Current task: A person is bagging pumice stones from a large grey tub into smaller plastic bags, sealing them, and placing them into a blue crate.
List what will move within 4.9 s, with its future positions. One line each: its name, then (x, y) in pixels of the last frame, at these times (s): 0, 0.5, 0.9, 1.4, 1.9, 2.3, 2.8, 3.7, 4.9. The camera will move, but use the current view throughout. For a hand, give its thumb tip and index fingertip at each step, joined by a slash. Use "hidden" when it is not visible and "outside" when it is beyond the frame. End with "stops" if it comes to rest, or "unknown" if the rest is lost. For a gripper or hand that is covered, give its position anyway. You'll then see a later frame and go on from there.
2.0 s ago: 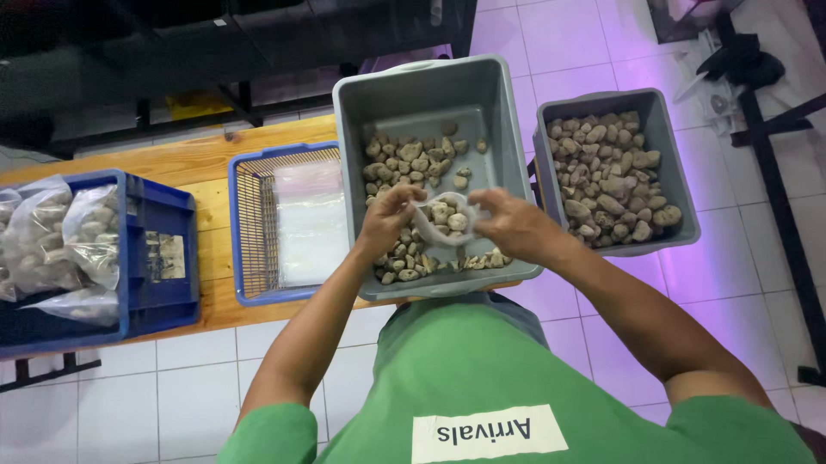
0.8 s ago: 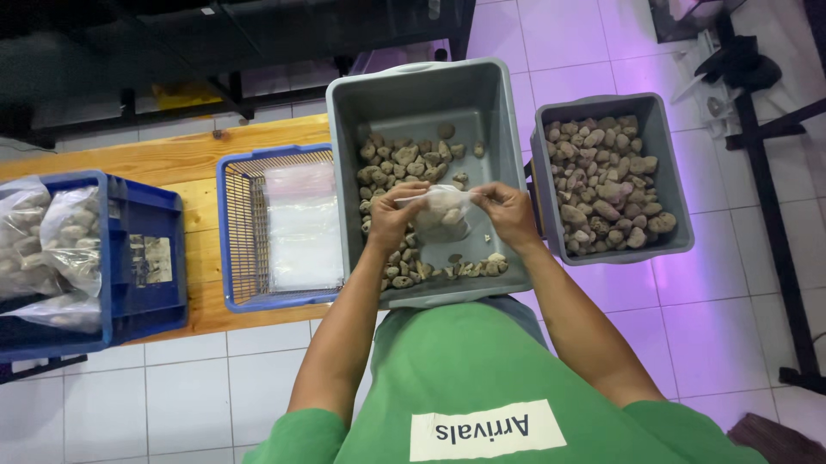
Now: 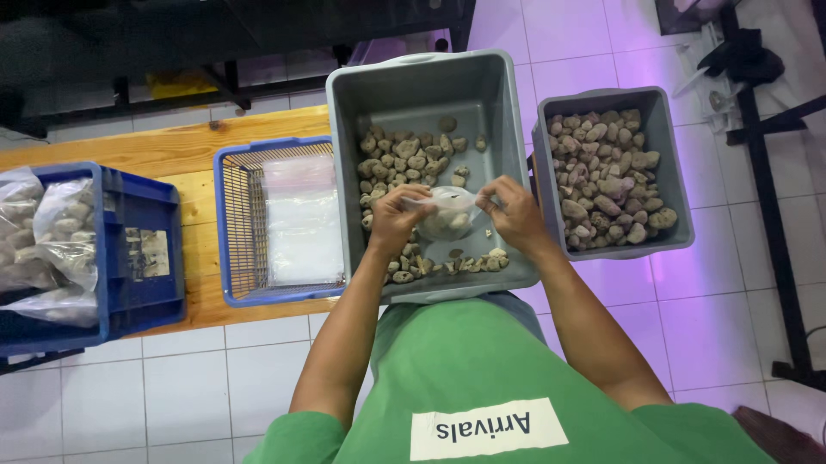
clear zip bag full of pumice stones: (448, 213) (447, 216) (451, 219) (452, 223) (446, 212) (443, 218) (448, 225) (446, 226) (399, 225)
left hand: (434, 201)/(428, 199) (435, 209)/(430, 206) (438, 215)/(436, 207) (437, 206)/(436, 203) (455, 214)/(434, 173) (449, 214)/(439, 189) (445, 200)/(440, 195) (448, 203)/(440, 201) (375, 209)/(381, 205)
right hand: (475, 201)/(479, 199) (463, 214)/(469, 210) (470, 216)/(475, 212) (459, 206)/(463, 199) (439, 216)/(450, 182) (440, 208)/(442, 190) (457, 195)/(456, 196) (444, 203)/(450, 199) (417, 206)/(421, 212)

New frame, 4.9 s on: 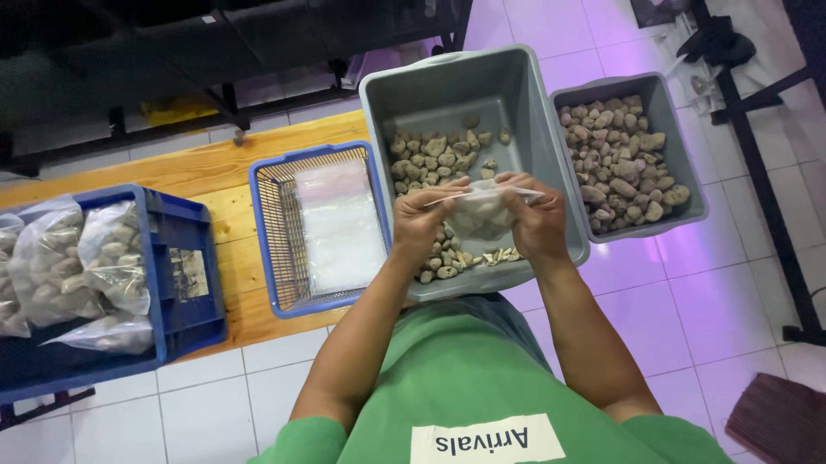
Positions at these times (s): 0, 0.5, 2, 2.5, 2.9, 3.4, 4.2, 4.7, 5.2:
clear zip bag full of pumice stones: (483, 211) (423, 214) (76, 307) outside (24, 348) (73, 337) (57, 345) (34, 345) (34, 345)
left hand: (460, 197)/(463, 194) (429, 260)/(406, 210) (7, 362)/(11, 319) outside outside (10, 372)/(16, 342) outside (121, 329)/(120, 314) (287, 287)/(289, 277)
right hand: (498, 191)/(501, 197) (441, 168)/(433, 162) outside outside outside (7, 356)/(1, 354) outside (138, 310)/(134, 290) (275, 271)/(275, 254)

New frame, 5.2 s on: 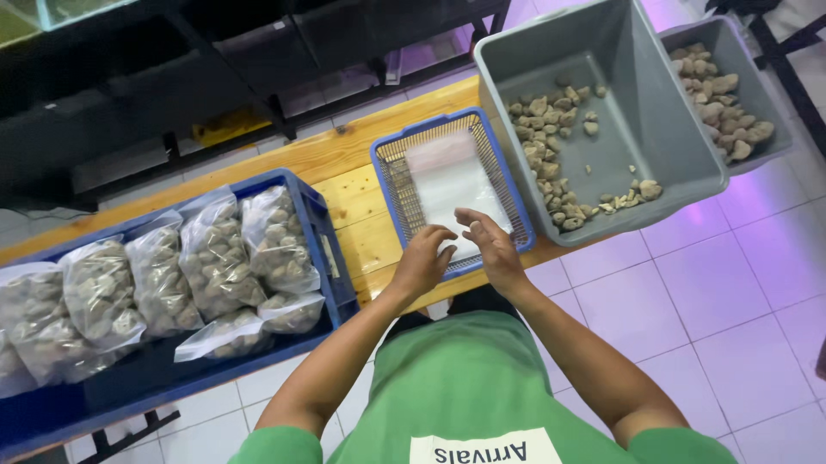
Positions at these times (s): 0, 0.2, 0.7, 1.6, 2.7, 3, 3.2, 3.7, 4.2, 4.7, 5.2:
clear plastic zip bag: (452, 188) (452, 188) (466, 190) (484, 203) (510, 196) (520, 204) (533, 200) (560, 202) (574, 191) (593, 166) (626, 141)
large grey plastic tub: (598, 120) (598, 120) (598, 120) (598, 120) (598, 120) (598, 120) (598, 120) (598, 120) (598, 120) (598, 120) (569, 132)
left hand: (454, 248)/(455, 238) (465, 231)/(467, 217) (463, 214)/(458, 216) (414, 220)/(399, 209) (474, 210)/(472, 220) (507, 213)/(500, 220) (513, 216)/(506, 225) (543, 228)/(530, 206) (549, 224)/(549, 163) (566, 199)/(528, 146) (608, 171)/(550, 133)
right hand: (475, 221)/(458, 210) (504, 207)/(483, 199) (521, 192)/(498, 191) (515, 193)/(516, 191) (516, 192)/(518, 186) (504, 211)/(504, 200) (514, 193)/(508, 195) (541, 214)/(528, 204) (552, 218)/(538, 193) (639, 137)/(639, 129) (685, 116)/(712, 80)

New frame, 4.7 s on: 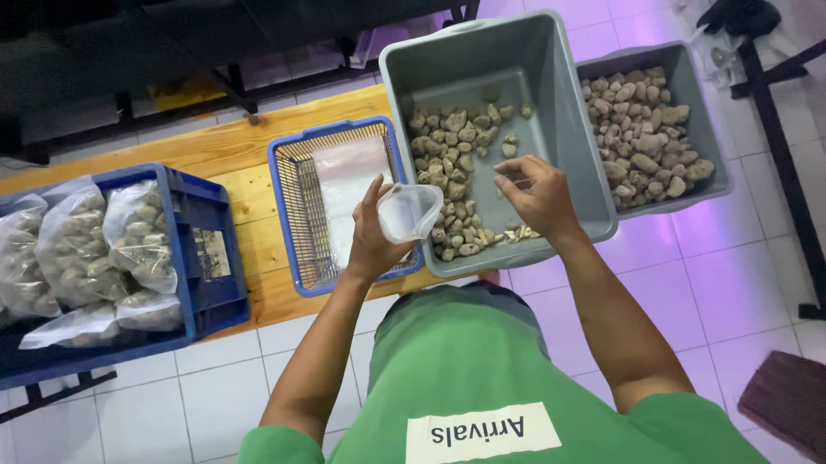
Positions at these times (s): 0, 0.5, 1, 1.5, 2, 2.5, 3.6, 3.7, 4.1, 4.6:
clear plastic zip bag: (409, 213) (444, 191) (436, 182) (425, 185) (434, 179) (434, 188) (448, 203) (448, 205) (452, 204) (454, 208)
left hand: (421, 233)/(374, 176) (471, 208)/(414, 161) (464, 193)/(402, 157) (445, 185)/(394, 160) (462, 193)/(395, 150) (470, 226)/(365, 149) (479, 233)/(406, 164) (478, 235)/(404, 164) (481, 236)/(409, 162) (474, 235)/(412, 170)
right hand: (497, 178)/(498, 170) (574, 156)/(601, 122) (572, 157)/(599, 124) (575, 142)/(585, 138) (494, 188)/(492, 175) (450, 185)/(443, 177) (470, 198)/(464, 197) (467, 197)/(463, 197) (500, 159)/(494, 128) (469, 203)/(464, 197)

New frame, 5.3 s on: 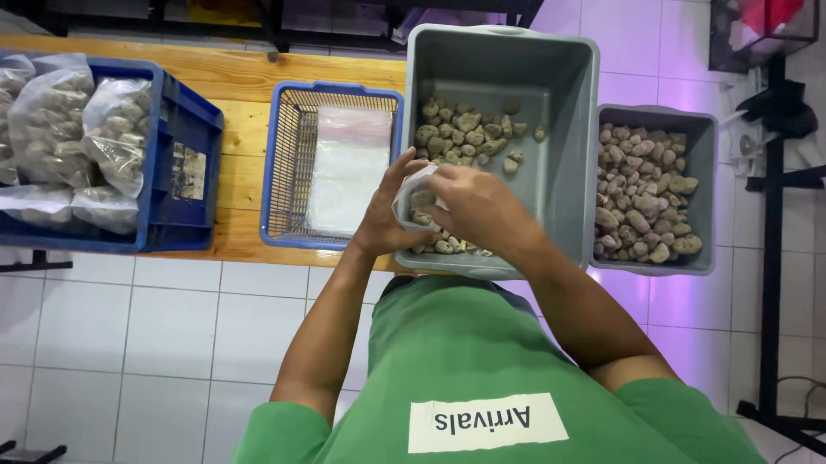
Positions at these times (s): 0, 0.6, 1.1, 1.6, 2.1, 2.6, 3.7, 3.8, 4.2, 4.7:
right hand: (429, 211)/(427, 191) (454, 149)/(451, 140) (457, 175)/(458, 159) (468, 129)/(468, 126) (453, 187)/(455, 182) (440, 197)/(432, 173) (480, 210)/(493, 198) (479, 208)/(494, 195) (466, 190)/(474, 184) (488, 199)/(485, 175)

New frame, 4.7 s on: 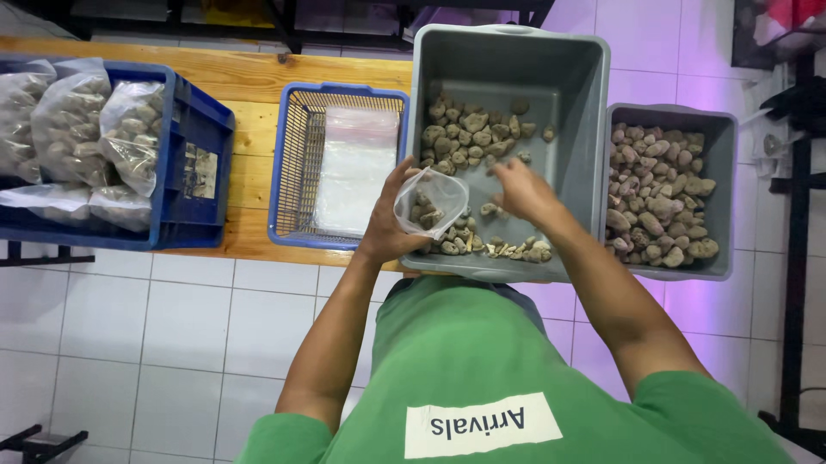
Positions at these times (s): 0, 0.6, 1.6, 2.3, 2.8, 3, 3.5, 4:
right hand: (494, 201)/(492, 177) (484, 181)/(478, 159) (459, 223)/(460, 211) (478, 156)/(477, 150) (468, 243)/(469, 228) (475, 207)/(484, 188) (464, 170)/(464, 155) (449, 188)/(454, 181)

